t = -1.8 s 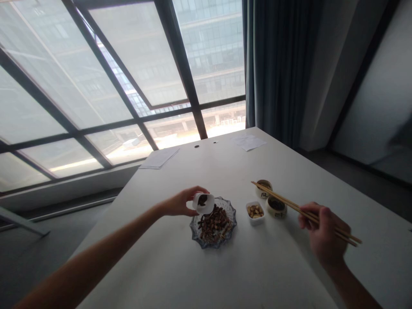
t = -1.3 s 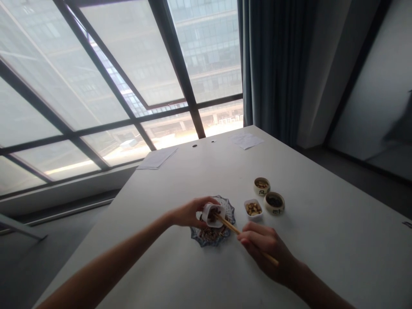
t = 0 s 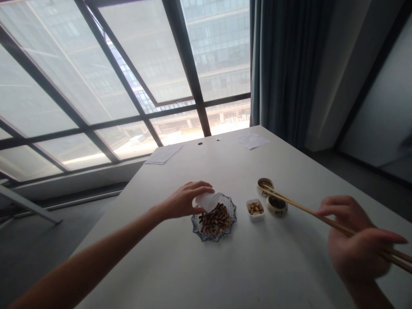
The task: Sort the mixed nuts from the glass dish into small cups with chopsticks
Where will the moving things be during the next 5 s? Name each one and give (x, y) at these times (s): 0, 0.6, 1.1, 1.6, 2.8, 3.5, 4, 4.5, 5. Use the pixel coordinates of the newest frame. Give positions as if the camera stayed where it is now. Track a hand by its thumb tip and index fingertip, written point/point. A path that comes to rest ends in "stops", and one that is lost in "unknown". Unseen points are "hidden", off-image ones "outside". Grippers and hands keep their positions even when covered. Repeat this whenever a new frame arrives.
pair of wooden chopsticks: (338, 226) (291, 199) (250, 194) (235, 198) hidden (246, 205) (246, 200) (301, 211) (311, 212)
small white square plastic cup: (207, 202) (209, 206) (202, 217) (193, 223) (192, 201) (201, 204) (208, 205) stops
small white square plastic cup: (255, 209) (254, 211) (219, 208) (210, 213) (203, 210) (216, 204) (218, 202) stops
left hand: (204, 210)/(215, 194) (208, 217)/(208, 196) (214, 229)/(216, 205) (205, 233)/(208, 208) (197, 200)/(206, 202) (209, 215)/(207, 193) (213, 214)/(211, 194) (208, 193)/(206, 177) (256, 253)/(259, 232)
right hand: (369, 219)/(319, 218) (258, 218)/(257, 207) (219, 217)/(222, 200) (210, 223)/(209, 210) (223, 189)/(226, 192) (216, 212)/(222, 202) (215, 210)/(223, 202) (247, 200)/(253, 187) (274, 215)/(270, 196)

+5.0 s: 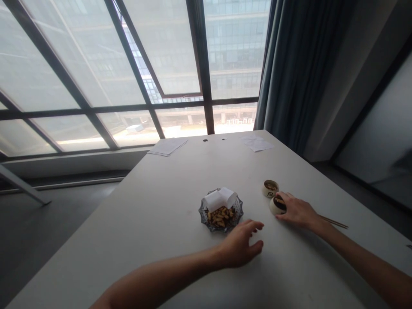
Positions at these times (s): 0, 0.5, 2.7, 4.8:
pair of wooden chopsticks: (315, 215) (269, 217) (260, 203) (275, 247)
beige ceramic cup: (279, 204) (234, 225) (208, 215) (203, 209)
beige ceramic cup: (270, 189) (270, 189) (231, 217) (223, 218)
left hand: (264, 246)/(267, 227) (235, 230)/(235, 209) (209, 227)/(214, 208) (205, 222)/(207, 200)
right hand: (278, 215)/(276, 197) (243, 242)/(238, 206) (231, 229)/(241, 219) (221, 207)/(233, 229)

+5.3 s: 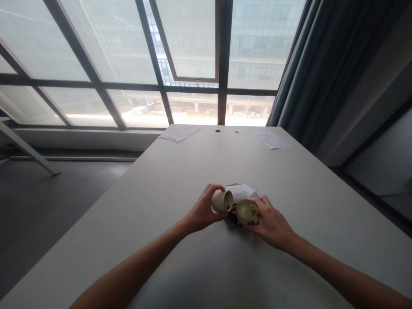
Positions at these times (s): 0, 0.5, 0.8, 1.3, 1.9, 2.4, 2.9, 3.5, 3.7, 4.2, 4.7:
pair of wooden chopsticks: hidden hidden hidden (314, 206) (260, 231) (273, 225) (265, 183) (260, 182) (262, 182) hidden hidden
small white square plastic cup: (234, 192) (234, 192) (234, 192) (234, 192) (234, 192) (234, 192) (231, 197) (232, 192) (237, 185) (245, 174) (253, 170)
small white square plastic cup: (248, 192) (248, 192) (248, 192) (248, 192) (248, 192) (248, 192) (246, 192) (245, 192) (245, 192) (252, 184) (259, 182)
beige ceramic cup: (222, 202) (220, 205) (216, 206) (218, 205) (217, 203) (218, 200) (214, 199) (210, 198) (217, 200) (233, 200) (228, 198)
left hand: (225, 214)/(224, 193) (224, 219)/(222, 196) (221, 220)/(216, 197) (224, 220)/(217, 195) (223, 221)/(214, 191) (223, 218)/(216, 191) (220, 214)/(212, 189) (218, 211)/(211, 189) (222, 211)/(221, 191) (227, 201)/(248, 205) (230, 209)/(228, 189)
right hand: (247, 227)/(246, 204) (246, 225)/(251, 200) (246, 222)/(248, 206) (333, 196)/(289, 196) (260, 244)/(244, 232) (277, 223)/(262, 233) (228, 196)/(234, 182) (229, 203)/(233, 190) (233, 186)/(238, 182) (244, 171)/(249, 177) (252, 164)/(255, 175)

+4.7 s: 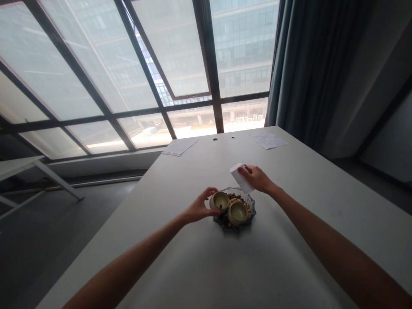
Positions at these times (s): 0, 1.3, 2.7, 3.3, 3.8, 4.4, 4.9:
pair of wooden chopsticks: hidden (249, 174) (297, 188) (287, 201) (282, 206) (259, 193) (268, 185)
small white square plastic cup: (238, 173) (281, 128) (356, 154) (269, 161) (255, 168) (240, 163) (247, 164)
small white square plastic cup: (246, 184) (266, 151) (323, 176) (272, 181) (260, 186) (235, 175) (235, 175)
beige ceramic cup: (220, 203) (217, 194) (220, 193) (221, 202) stops
left hand: (222, 213)/(219, 193) (223, 208)/(215, 184) (222, 203)/(226, 188) (222, 212)/(220, 192) (222, 211)/(226, 186) (241, 179)/(239, 166) (237, 177)/(245, 167)
right hand: (237, 167)/(243, 177) (300, 123)/(263, 123) (382, 144)/(325, 142) (276, 148)/(264, 166) (255, 155)/(254, 173) (243, 153)/(245, 167) (247, 155)/(252, 165)

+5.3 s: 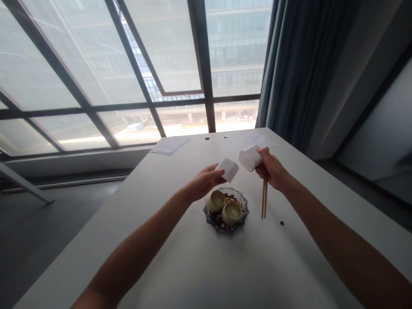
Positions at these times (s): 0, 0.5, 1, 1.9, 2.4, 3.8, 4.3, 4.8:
pair of wooden chopsticks: (265, 189) (263, 195) (260, 178) (269, 201) (258, 192) (275, 206) (283, 206) (358, 264)
small white square plastic cup: (250, 158) (237, 175) (237, 180) (239, 191) (237, 192) (239, 196) stops
small white square plastic cup: (227, 169) (225, 165) (228, 168) (223, 181) (228, 185) stops
left hand: (227, 170)/(231, 166) (232, 162)/(224, 161) (236, 166)/(227, 166) (226, 178)/(228, 176) (230, 185)/(232, 184) (185, 200)/(189, 202) (195, 212)/(197, 210) (218, 212)/(217, 206)
right hand: (253, 147)/(256, 160) (236, 164)/(242, 173) (235, 182)/(240, 154) (237, 191)/(241, 195) (232, 195)/(237, 194) (266, 213)/(263, 215) (261, 182)/(258, 193) unknown

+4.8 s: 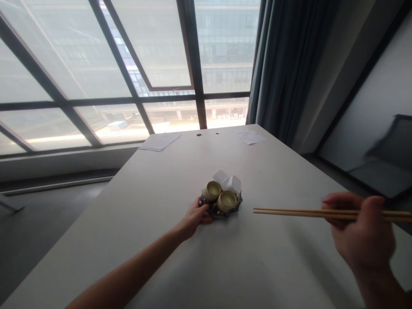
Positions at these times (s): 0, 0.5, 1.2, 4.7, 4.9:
pair of wooden chopsticks: (348, 240) outside hidden hidden hidden
small white square plastic cup: (234, 184) (244, 181) (341, 207) hidden hidden
small white square plastic cup: (221, 179) (232, 175) (322, 188) hidden hidden
beige ceramic cup: (212, 191) (220, 186) (298, 195) outside outside
beige ceramic cup: (227, 201) (233, 198) (316, 219) hidden hidden
scalloped glass dish of mixed nuts: (221, 201) (229, 196) (308, 214) hidden hidden
left hand: (213, 202)/(211, 197) (221, 193)/(221, 193) (295, 212)/(290, 202) outside outside

